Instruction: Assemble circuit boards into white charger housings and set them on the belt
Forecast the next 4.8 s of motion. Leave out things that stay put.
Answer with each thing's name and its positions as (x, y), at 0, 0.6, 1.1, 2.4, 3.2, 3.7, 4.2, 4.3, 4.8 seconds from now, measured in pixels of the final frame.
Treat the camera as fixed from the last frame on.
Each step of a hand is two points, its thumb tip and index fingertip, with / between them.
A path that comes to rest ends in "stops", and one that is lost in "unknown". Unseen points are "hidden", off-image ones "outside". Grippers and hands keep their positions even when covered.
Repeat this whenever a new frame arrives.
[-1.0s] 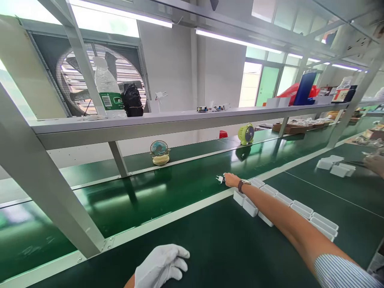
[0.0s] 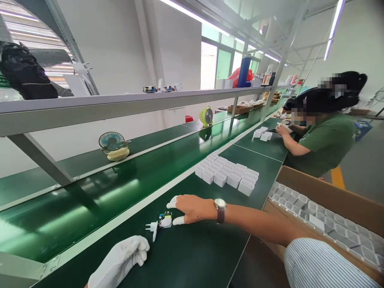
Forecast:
circuit board with white plug cap: (163, 221) (170, 221) (170, 221) (165, 232) (155, 242) (153, 249) (156, 250) (156, 249) (156, 246)
white charger housing: (220, 180) (222, 181) (139, 253) (135, 250) (133, 256) (125, 247) (120, 259) (119, 262) (130, 253)
left hand: (141, 240)/(146, 250) (144, 239)/(148, 250) (114, 241)/(123, 229) (142, 250)/(131, 232) (144, 264)/(136, 232) (136, 254)/(119, 234) unknown
right hand: (176, 223)/(170, 208) (230, 188)/(226, 190) (154, 259)/(147, 246) (180, 228)/(159, 217) (171, 243)/(156, 225) (169, 239)/(152, 232) (173, 241)/(155, 232) stops

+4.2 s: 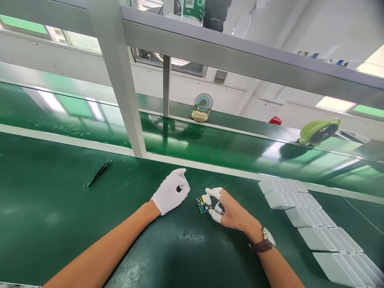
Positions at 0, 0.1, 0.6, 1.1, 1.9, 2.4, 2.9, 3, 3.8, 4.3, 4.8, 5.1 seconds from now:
circuit board with white plug cap: (204, 203) (205, 203) (208, 202) (210, 194) (205, 196) (204, 196) (203, 197) (204, 197) (204, 199) (196, 194) (197, 190) (199, 189)
white charger housing: (185, 185) (184, 187) (186, 187) (188, 191) (191, 197) (192, 198) (192, 198) (192, 198) (194, 199) (195, 197) stops
right hand: (214, 210)/(206, 190) (215, 211)/(206, 191) (216, 212)/(206, 192) (216, 205)/(211, 189) (210, 208)/(206, 193) (209, 208)/(204, 193) (209, 208)/(205, 193) (209, 209)/(205, 193) (206, 210)/(205, 191) (212, 207)/(208, 191) (206, 207)/(198, 197) (207, 206)/(199, 198)

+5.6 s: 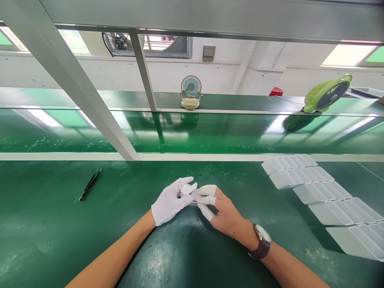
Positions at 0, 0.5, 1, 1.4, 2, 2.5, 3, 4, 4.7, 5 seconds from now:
white charger housing: (194, 198) (195, 195) (197, 194) (197, 193) (199, 193) (198, 192) (200, 192) (199, 193) (198, 194) (195, 194)
left hand: (192, 195)/(192, 179) (186, 196)/(175, 171) (197, 203)/(196, 196) (194, 200)/(194, 199) (189, 201)/(191, 199) (190, 201)/(191, 201) (188, 203)/(193, 199) (190, 201)/(192, 196) (191, 199)/(195, 193) (189, 198)/(194, 186)
right hand: (203, 203)/(195, 201) (206, 200)/(198, 191) (205, 203)/(196, 193) (207, 205)/(197, 200) (204, 204)/(197, 205) (206, 207)/(200, 210) (204, 203)/(198, 207) (204, 204)/(202, 211) (204, 198)/(199, 194) (200, 201)/(195, 188)

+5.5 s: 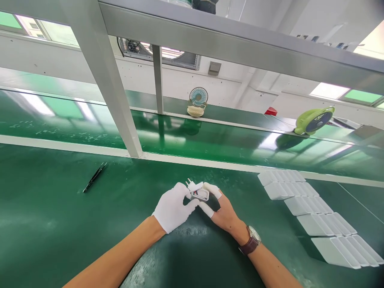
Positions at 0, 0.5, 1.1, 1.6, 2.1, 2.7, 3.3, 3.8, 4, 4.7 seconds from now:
left hand: (193, 200)/(187, 199) (193, 203)/(191, 200) (192, 206)/(191, 194) (202, 206)/(198, 202) (200, 207)/(197, 187) (200, 207)/(195, 184) (198, 203)/(193, 182) (197, 204)/(200, 194) (195, 200)/(193, 198) (196, 204)/(200, 194)
right hand: (203, 203)/(203, 186) (204, 202)/(202, 192) (202, 196)/(200, 189) (206, 191)/(197, 196) (205, 192)/(197, 196) (204, 193)/(196, 199) (204, 192)/(197, 200) (205, 197)/(203, 191) (204, 199)/(200, 192) (205, 202)/(199, 197)

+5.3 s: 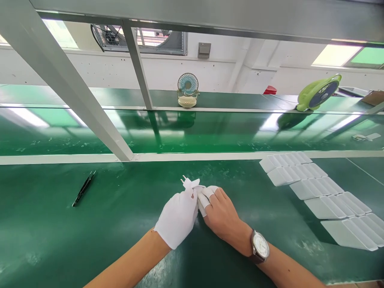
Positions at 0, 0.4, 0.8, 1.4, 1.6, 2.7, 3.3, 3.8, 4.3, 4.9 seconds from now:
circuit board with white plug cap: (193, 186) (193, 183) (195, 188) (204, 190) (203, 189) hidden (209, 185) (198, 195) (161, 143) (141, 136)
white charger housing: (199, 192) (200, 188) (203, 195) (213, 197) (213, 195) (199, 204) (219, 199) (214, 203) (170, 145) (147, 141)
left hand: (192, 201)/(196, 191) (191, 201)/(193, 197) (194, 202)/(199, 194) (185, 190)/(182, 173) (186, 191)/(181, 172) (198, 208)/(198, 189) (194, 195)/(189, 181) (191, 192)/(185, 180) (161, 143)/(155, 143) (183, 172)/(183, 170)
right hand: (206, 202)/(199, 203) (204, 202)/(199, 201) (203, 198)/(200, 192) (201, 199)/(200, 180) (202, 199)/(198, 185) (203, 191)/(196, 195) (202, 199)/(200, 188) (206, 194)/(203, 182) (200, 205)/(195, 192) (200, 206)/(199, 196)

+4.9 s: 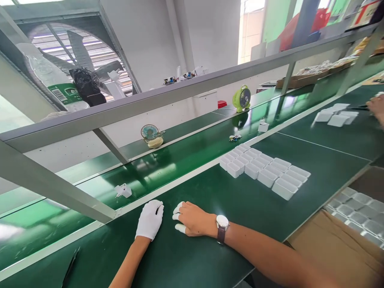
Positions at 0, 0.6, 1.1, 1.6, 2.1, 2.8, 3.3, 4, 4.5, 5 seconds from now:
white charger housing: (284, 189) (284, 189) (284, 189) (282, 187) (232, 199) (171, 213) (172, 215) (173, 215) (174, 220) (171, 215)
circuit board with white plug cap: (234, 138) (234, 138) (234, 138) (234, 138) (234, 138) (234, 138) (187, 159) (182, 184) (187, 203) (176, 208)
left hand: (162, 206)/(162, 205) (165, 211)/(166, 207) (166, 215)/(166, 209) (167, 215)/(167, 210) (178, 225)/(169, 202) (170, 218)/(165, 203) (173, 220)/(167, 204) (171, 221)/(168, 204) (176, 231)/(168, 203) (174, 226)/(166, 203)
right hand: (178, 229)/(177, 221) (229, 180)/(233, 179) (244, 181)/(247, 181) (283, 197)/(286, 203) unknown

